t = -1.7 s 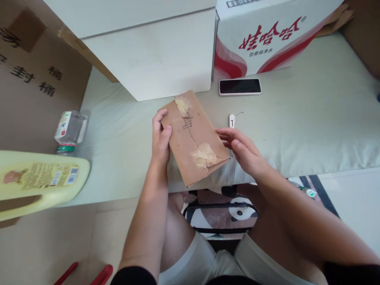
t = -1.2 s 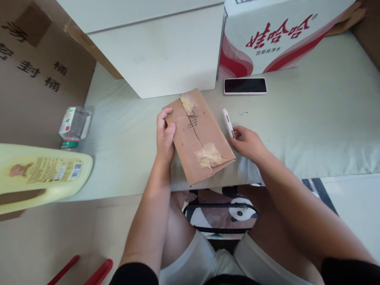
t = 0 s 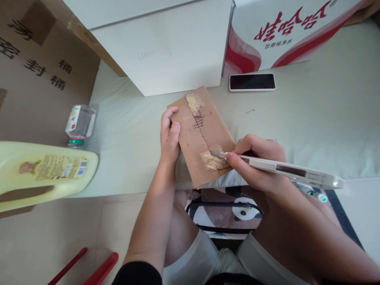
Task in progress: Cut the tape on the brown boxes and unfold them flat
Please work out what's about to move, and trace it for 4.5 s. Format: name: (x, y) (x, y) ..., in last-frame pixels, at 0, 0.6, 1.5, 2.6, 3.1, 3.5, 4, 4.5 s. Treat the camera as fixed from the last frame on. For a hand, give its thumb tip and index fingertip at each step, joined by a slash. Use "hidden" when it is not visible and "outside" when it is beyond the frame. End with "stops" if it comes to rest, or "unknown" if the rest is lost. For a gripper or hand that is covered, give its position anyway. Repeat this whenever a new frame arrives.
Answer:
small brown cardboard box: (202, 136) (204, 137) (207, 139) (205, 128) (199, 130) (205, 130) (205, 124) (208, 116)
white utility knife: (279, 169) (283, 168) (314, 135) (244, 123) stops
left hand: (177, 124)/(177, 108) (176, 125)/(177, 109) (170, 123)/(172, 109) unknown
right hand: (226, 153)/(242, 163) (229, 158)/(245, 168) (275, 126)/(279, 138) (232, 139)/(222, 140) (235, 141)/(234, 141) (251, 156)/(241, 116) (250, 134)/(240, 128) (247, 144)/(252, 117)

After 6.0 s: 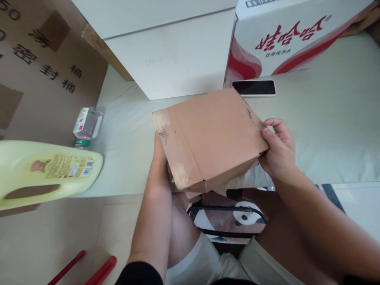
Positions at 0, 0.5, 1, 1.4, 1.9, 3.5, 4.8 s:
small brown cardboard box: (211, 141) (192, 108) (201, 133) (282, 88) hidden hidden hidden
small brown cardboard box: (109, 55) (109, 55) (109, 55) (109, 55) (109, 55) (100, 70) (227, 126)
right hand: (261, 128)/(263, 127) (249, 130)/(252, 129) (250, 136)/(246, 138) (313, 132)/(310, 137) unknown

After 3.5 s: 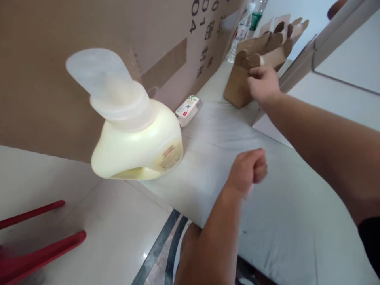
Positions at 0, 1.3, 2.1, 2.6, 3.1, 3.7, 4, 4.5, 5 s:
small brown cardboard box: (249, 75) outside outside outside outside outside outside outside outside
left hand: (263, 151)/(251, 166) outside/(376, 208) outside/(375, 199) (330, 176)/(323, 172) (368, 207)/(330, 212) outside/(358, 182) outside/(355, 183) outside/(359, 185) outside/(357, 188)
right hand: (248, 82)/(245, 78) outside outside outside outside outside outside/(378, 249) outside outside

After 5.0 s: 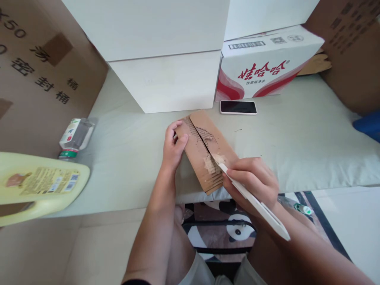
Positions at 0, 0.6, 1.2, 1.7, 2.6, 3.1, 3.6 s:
small brown cardboard box: (205, 150) (204, 150) (206, 153) (210, 153) (200, 150) (191, 151) (206, 139)
white utility knife: (252, 199) (242, 199) (251, 204) (304, 209) (235, 152) (240, 146) hidden
left hand: (187, 135)/(181, 124) (187, 135)/(181, 125) (189, 136)/(185, 127) (186, 133)/(183, 125) (172, 128)/(170, 123) (156, 128)/(159, 125) unknown
right hand: (226, 174)/(227, 180) (223, 172)/(227, 182) (228, 175)/(233, 189) (262, 184)/(274, 196) (239, 153)/(238, 143) (230, 159)/(220, 156) (250, 155)/(240, 132)

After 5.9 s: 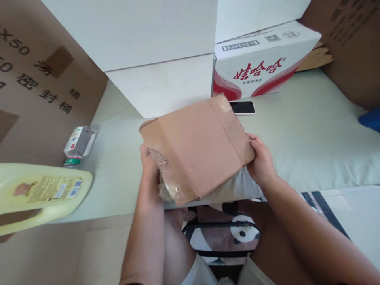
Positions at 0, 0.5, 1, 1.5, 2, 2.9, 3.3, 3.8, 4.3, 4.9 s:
right hand: (250, 140)/(244, 140) (240, 146)/(237, 153) (236, 145)/(242, 141) (239, 143)/(246, 140) (243, 144)/(250, 140) (243, 144)/(249, 140) stops

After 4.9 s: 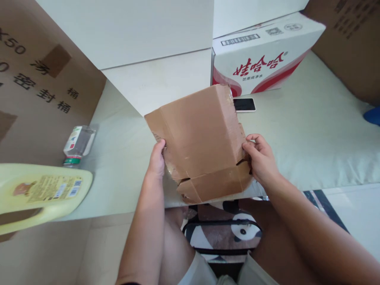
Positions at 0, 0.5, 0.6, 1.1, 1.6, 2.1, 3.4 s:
left hand: (163, 138)/(170, 140) (170, 138)/(173, 140) (170, 138)/(174, 139) (170, 138)/(174, 137) (170, 138)/(174, 137) (170, 138)/(174, 137) (176, 141)/(176, 139)

